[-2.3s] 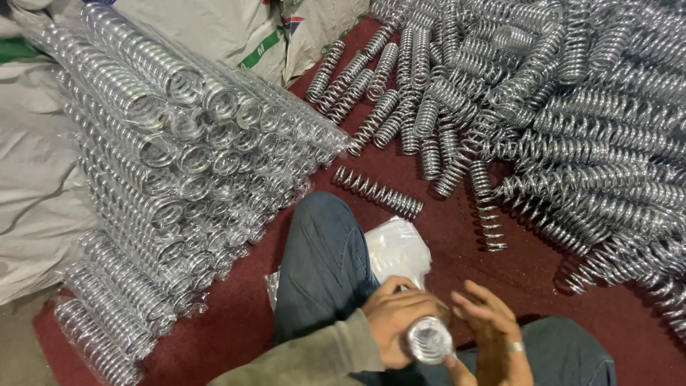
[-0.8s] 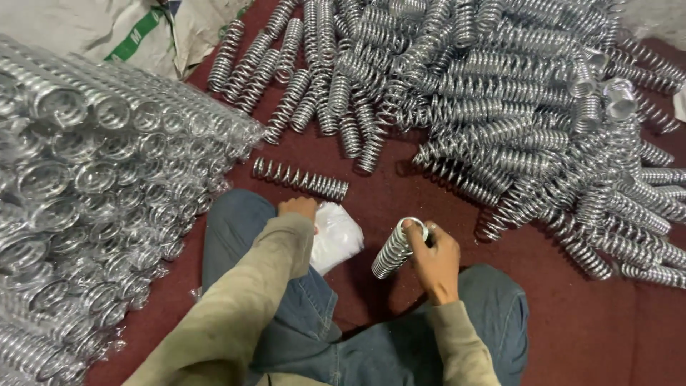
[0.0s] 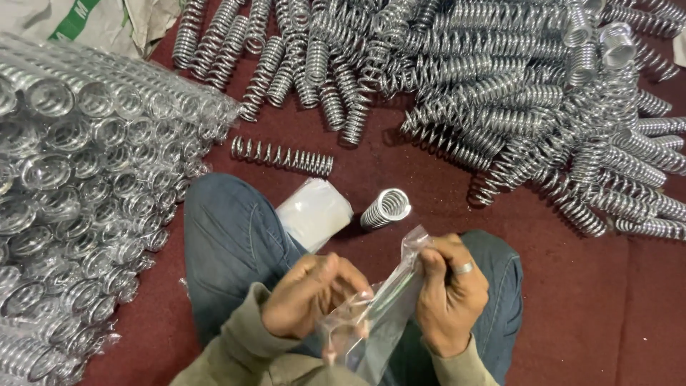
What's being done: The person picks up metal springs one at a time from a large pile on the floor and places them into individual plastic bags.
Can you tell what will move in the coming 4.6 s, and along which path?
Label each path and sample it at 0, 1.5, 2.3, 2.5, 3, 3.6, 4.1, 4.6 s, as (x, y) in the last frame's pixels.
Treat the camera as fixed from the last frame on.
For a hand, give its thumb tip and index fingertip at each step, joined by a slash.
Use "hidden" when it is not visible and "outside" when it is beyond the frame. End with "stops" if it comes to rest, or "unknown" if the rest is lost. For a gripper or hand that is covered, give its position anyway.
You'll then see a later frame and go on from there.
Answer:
chrome coil spring: (385, 209) (394, 211) (392, 212) (388, 211) (396, 211) (378, 234) (387, 260) (388, 251)
clear plastic bag: (375, 309) (390, 231) (399, 218) (399, 215) (398, 203) (378, 232) (388, 260) (388, 251)
left hand: (347, 256)/(378, 284) (366, 204)/(369, 209) (390, 233)/(380, 195) (393, 227)/(380, 202) (392, 228)/(380, 202) (384, 267)/(363, 233) (403, 277)/(409, 252) (388, 304)/(364, 261)
right hand: (429, 250)/(414, 249) (410, 215)/(414, 205) (392, 233)/(414, 199) (445, 188)/(442, 185) (428, 182)/(454, 151) (369, 292)/(388, 235) (387, 270)/(395, 268) (413, 272)/(397, 241)

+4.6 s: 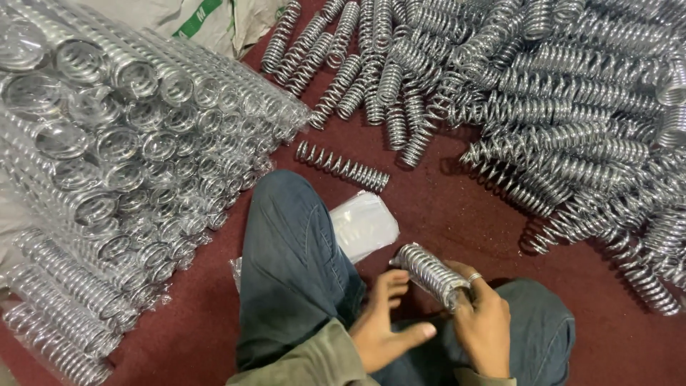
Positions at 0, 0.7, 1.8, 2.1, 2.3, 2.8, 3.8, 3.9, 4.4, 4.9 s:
chrome coil spring: (431, 274) outside hidden hidden hidden hidden hidden hidden hidden hidden
clear plastic bag: (431, 274) outside hidden hidden hidden hidden hidden hidden hidden hidden
chrome coil spring: (342, 166) (342, 166) (442, 252) (423, 235) (429, 245) (429, 245) (428, 233) (423, 232) (433, 224) (433, 259)
clear plastic bag: hidden hidden hidden (379, 181) (409, 254) (401, 360) (426, 230) (417, 229) (439, 219) (428, 251)
left hand: (424, 326)/(406, 279) (61, 283)/outside (345, 205)/(344, 202) (369, 174)/(379, 158) (419, 236)/(430, 210) (421, 295)/(425, 302) (398, 228)/(395, 225) (392, 232)/(394, 224) (426, 252)/(416, 224) (441, 278)/(435, 234)
right hand: (453, 301)/(441, 267) (390, 287)/(382, 269) (407, 252)/(425, 225) (398, 253)/(419, 232) (424, 249)/(463, 212) (441, 287)/(441, 302) (427, 246)/(430, 236) (427, 247)/(431, 237) (418, 262)/(424, 243) (462, 231)/(449, 225)

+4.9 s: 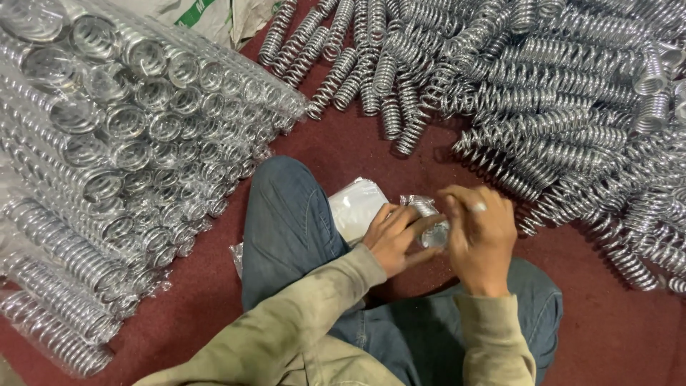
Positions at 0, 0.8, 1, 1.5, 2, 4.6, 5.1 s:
chrome coil spring: (431, 231) (420, 224) (410, 221) (317, 160) outside hidden hidden
clear plastic bag: (427, 222) (421, 224) (410, 221) (314, 155) outside hidden hidden
left hand: (439, 248)/(432, 208) (436, 226)/(446, 211) (436, 230)/(448, 222) (309, 222)/(349, 192) outside unknown
right hand: (457, 199)/(446, 194) (424, 222)/(425, 221) (444, 229)/(447, 197) (405, 228)/(411, 215) (389, 248)/(387, 242) (367, 159)/(360, 146) (351, 146)/(353, 115)

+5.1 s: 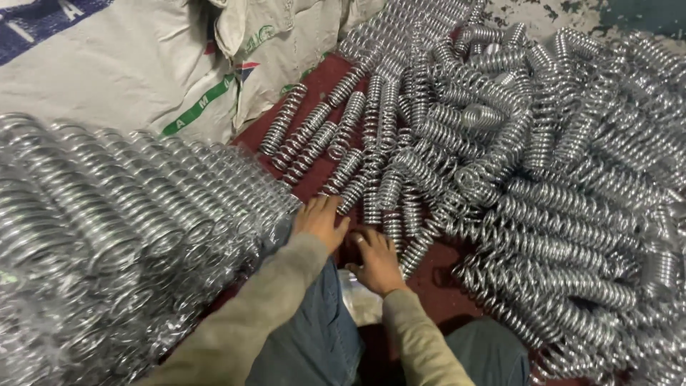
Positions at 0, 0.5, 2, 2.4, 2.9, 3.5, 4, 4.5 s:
chrome coil spring: (283, 118) (283, 118) (290, 113) (298, 111) (322, 102) hidden hidden hidden
chrome coil spring: (301, 136) (301, 136) (301, 136) (314, 122) (328, 113) hidden hidden hidden
chrome coil spring: (346, 125) (346, 125) (409, 92) hidden hidden hidden hidden hidden
chrome coil spring: (337, 180) (337, 180) (337, 180) (337, 180) (337, 180) (337, 180) (340, 174) (360, 169)
left hand: (346, 219)/(339, 201) (304, 161)/(288, 140) (309, 155)/(281, 116) (316, 153)/(286, 111) (335, 118)/(333, 117) (334, 153)/(320, 151) (316, 135)/(314, 135) (323, 130)/(318, 130)
right hand: (347, 268)/(352, 237) (323, 183)/(329, 158) (414, 63)/(416, 55) (488, 105)/(494, 94) (346, 100)/(349, 119) (546, 76)/(561, 108) (309, 212)/(327, 188) (349, 207)/(366, 163)

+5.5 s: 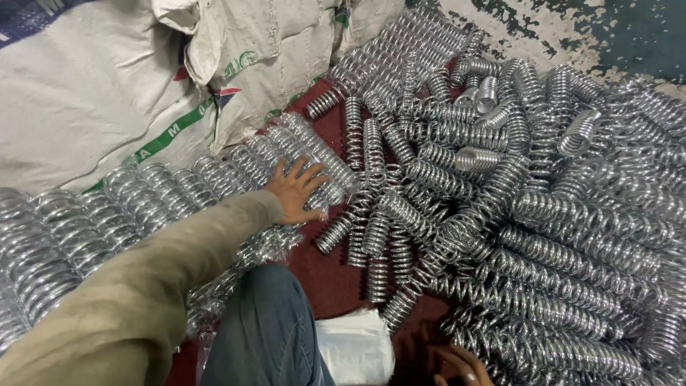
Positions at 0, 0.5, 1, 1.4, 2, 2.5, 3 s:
chrome coil spring: (413, 292) (413, 292) (424, 278) (448, 360) outside stops
left hand: (326, 214)/(328, 174) (342, 187)/(350, 169) (418, 335)/(410, 279) outside/(442, 340) (346, 317)/(342, 320) outside outside

